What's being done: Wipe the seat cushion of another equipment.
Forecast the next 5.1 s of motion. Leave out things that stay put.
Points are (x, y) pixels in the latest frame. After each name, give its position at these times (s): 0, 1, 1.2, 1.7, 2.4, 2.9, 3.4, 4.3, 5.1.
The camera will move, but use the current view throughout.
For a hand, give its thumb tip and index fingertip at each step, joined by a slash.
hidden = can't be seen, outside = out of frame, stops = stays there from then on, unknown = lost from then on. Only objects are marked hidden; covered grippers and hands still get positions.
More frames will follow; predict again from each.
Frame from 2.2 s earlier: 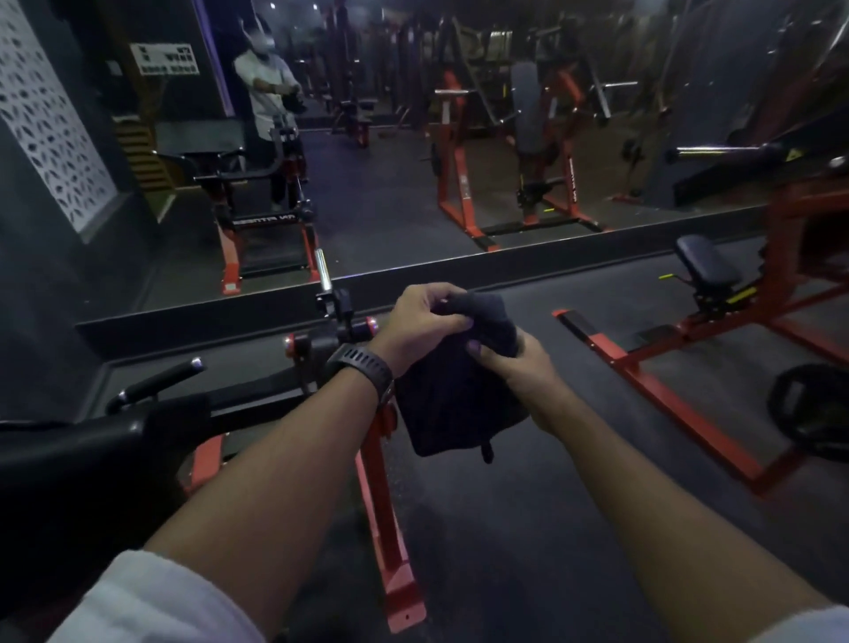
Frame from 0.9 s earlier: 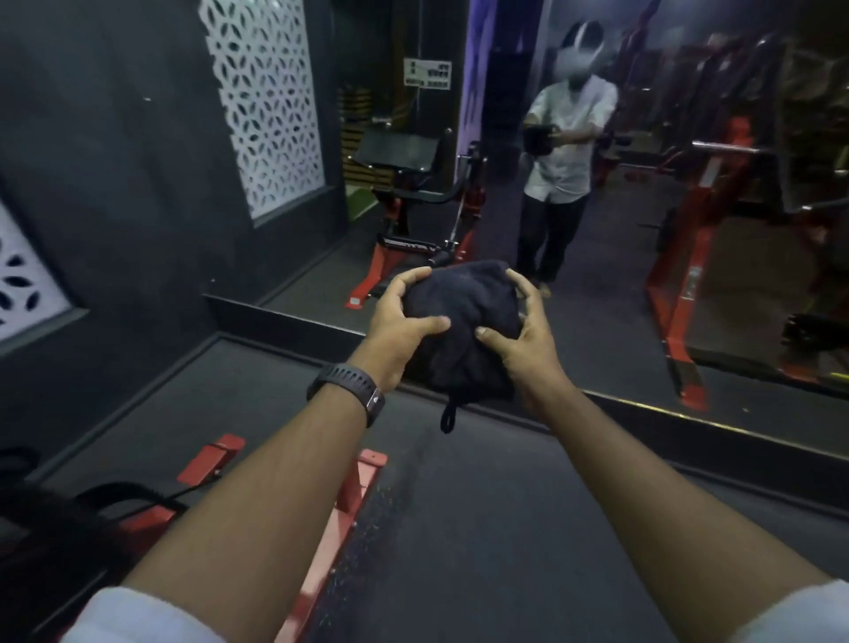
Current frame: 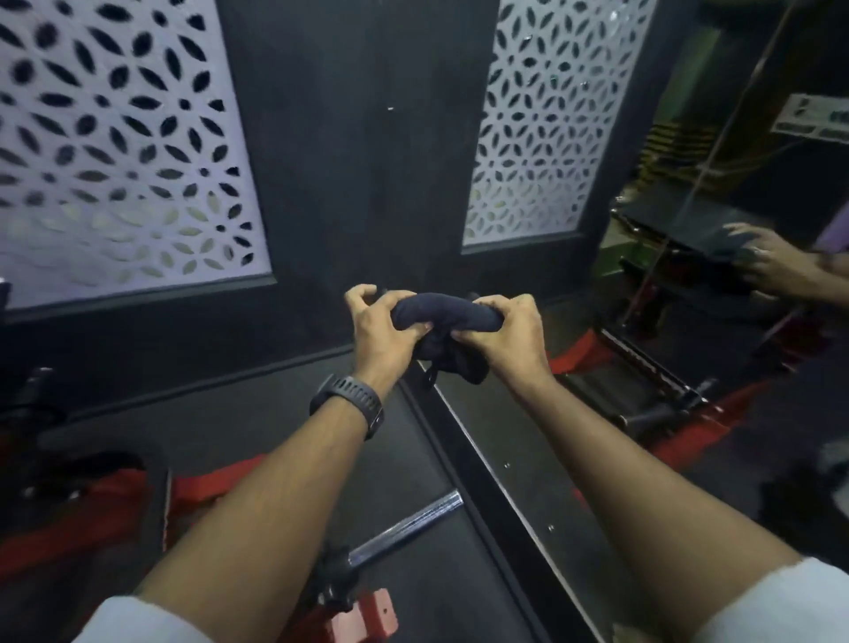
dark cleaning cloth: (447, 329) (289, 296) (225, 322) (183, 331) (16, 338) outside outside outside outside
left hand: (424, 327)/(413, 305) (269, 288)/(251, 276) (207, 317)/(184, 308) (160, 332)/(135, 320) outside outside outside outside outside
right hand: (454, 333)/(466, 310) (287, 292)/(275, 280) (222, 324)/(205, 311) (181, 329)/(149, 328) (4, 334)/outside outside outside outside outside

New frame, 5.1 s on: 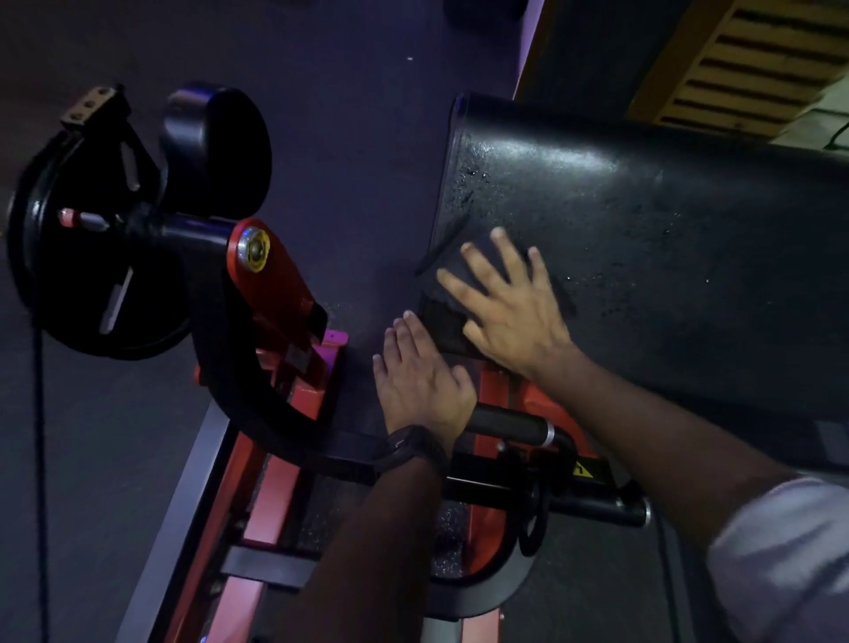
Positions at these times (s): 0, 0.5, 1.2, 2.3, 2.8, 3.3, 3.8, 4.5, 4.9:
dark cleaning cloth: (480, 281) (480, 280) (506, 206) (495, 281) (479, 261) (482, 175) (512, 112) (469, 191) (515, 206)
left hand: (450, 370)/(402, 315) (450, 372)/(401, 310) (452, 373)/(403, 310) (461, 367)/(410, 303) (463, 367)/(413, 306) (465, 364)/(426, 307) (466, 367)/(428, 316) (466, 376)/(425, 321) (466, 380)/(425, 317)
right hand: (467, 325)/(440, 276) (483, 319)/(448, 288) (478, 278)/(450, 228) (499, 321)/(509, 258) (485, 270)/(461, 223) (472, 221)/(463, 172) (478, 163)/(482, 114) (467, 238)/(454, 192) (513, 251)/(508, 205)

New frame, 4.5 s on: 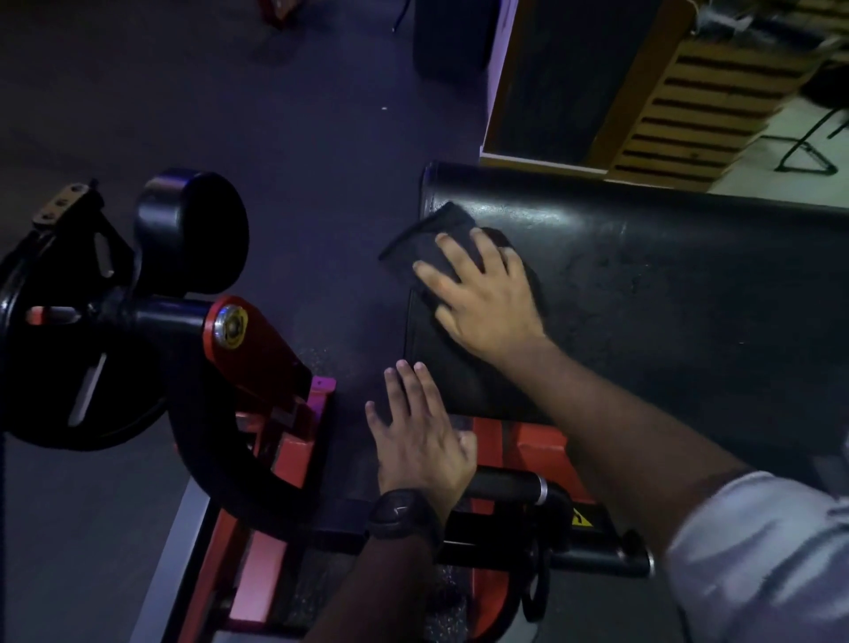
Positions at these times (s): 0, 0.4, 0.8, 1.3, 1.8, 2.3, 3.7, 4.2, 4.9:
dark cleaning cloth: (444, 255) (491, 267) (500, 298) (493, 341) (481, 364) (532, 340) (558, 293) (509, 320) (577, 312)
left hand: (454, 438)/(410, 382) (455, 441)/(410, 378) (457, 433)/(412, 367) (457, 434)/(411, 369) (458, 436)/(412, 371) (459, 437)/(411, 371) (459, 438)/(413, 374) (459, 436)/(415, 369) (464, 431)/(426, 358)
right hand: (446, 299)/(430, 257) (492, 309)/(483, 266) (478, 345)/(487, 301) (502, 376)/(501, 333) (493, 412)/(469, 375) (497, 404)/(490, 358) (517, 352)/(534, 307) (513, 364)/(512, 321) (530, 361)/(552, 326)

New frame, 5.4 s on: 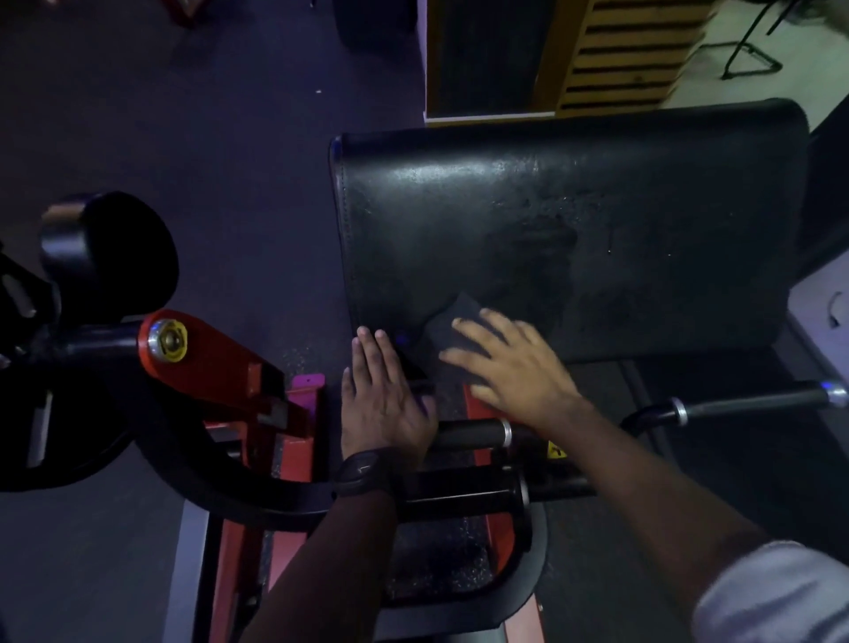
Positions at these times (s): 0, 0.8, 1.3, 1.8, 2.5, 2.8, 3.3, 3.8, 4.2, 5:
dark cleaning cloth: (455, 334) (460, 274) (447, 252) (427, 217) (457, 137) (453, 137) (442, 150) (473, 192) (461, 235) (498, 131)
left hand: (422, 392)/(370, 334) (421, 399)/(373, 343) (421, 404)/(374, 345) (360, 273)/(340, 204) (370, 195)/(347, 144) (375, 202)/(349, 144) (384, 202)/(369, 148) (401, 212)/(394, 157) stops
right hand: (475, 381)/(450, 344) (442, 325)/(443, 284) (452, 285)/(460, 249) (431, 263)/(418, 209) (414, 175)/(421, 134) (431, 160)/(444, 133) (444, 181)/(455, 148) (435, 223)/(450, 198) (441, 270)/(445, 241) (476, 143)/(485, 122)

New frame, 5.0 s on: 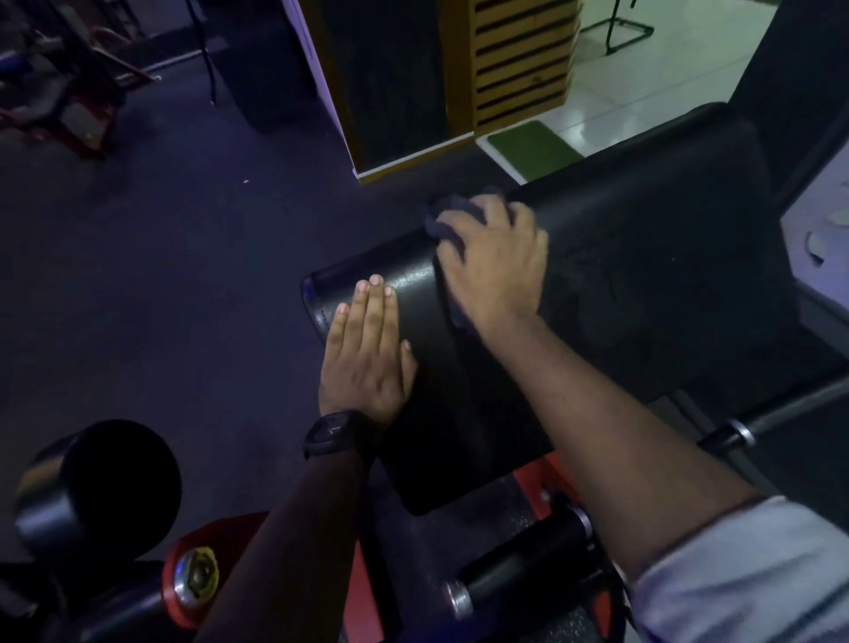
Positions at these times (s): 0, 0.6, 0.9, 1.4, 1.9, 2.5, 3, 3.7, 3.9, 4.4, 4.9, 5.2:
dark cleaning cloth: (467, 225) (461, 226) (450, 255) (545, 268) (499, 320) (516, 353) (599, 352) (597, 278) (540, 271) (512, 239) (546, 190) (562, 188)
left hand: (397, 334)/(376, 284) (399, 334)/(377, 284) (398, 333)/(377, 283) (415, 337)/(400, 282) (453, 345)/(438, 283) (458, 355)/(451, 291) stops
right hand: (450, 245)/(450, 219) (456, 250)/(454, 224) (462, 277)/(457, 248) (515, 300)/(531, 276) (504, 344)/(509, 317) (495, 396)/(504, 370) (577, 367)/(598, 354) (538, 298)/(552, 283) (544, 278)/(552, 269) (487, 274)/(478, 240) (523, 222)/(522, 197) (562, 205)/(564, 177)

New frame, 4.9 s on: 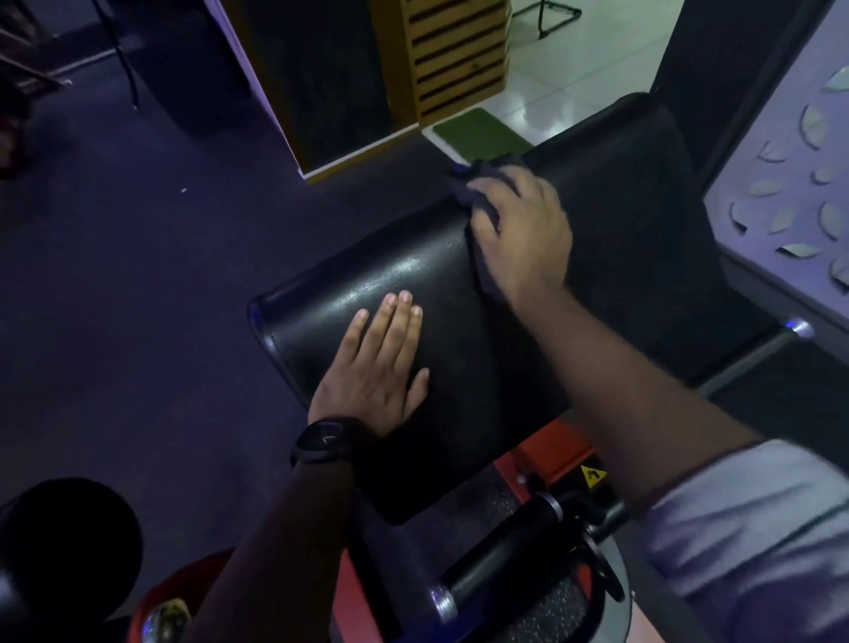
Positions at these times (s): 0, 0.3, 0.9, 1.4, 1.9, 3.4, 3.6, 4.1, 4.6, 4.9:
dark cleaning cloth: (487, 192) (502, 189) (496, 221) (582, 254) (507, 305) (621, 323) (586, 314) (592, 290) (575, 269) (555, 236)
left hand: (419, 361)/(405, 300) (420, 361)/(406, 300) (419, 360)/(406, 299) (419, 365)/(409, 303) (442, 335)/(442, 278) (456, 347)/(461, 288) stops
right hand: (468, 226)/(464, 200) (504, 206)/(503, 178) (501, 244)/(495, 209) (535, 282)/(547, 252) (501, 341)/(498, 304) (575, 335)/(593, 314) (589, 330)/(596, 300) (565, 328)/(577, 296) (573, 271)/(576, 260) (557, 237)/(562, 224)

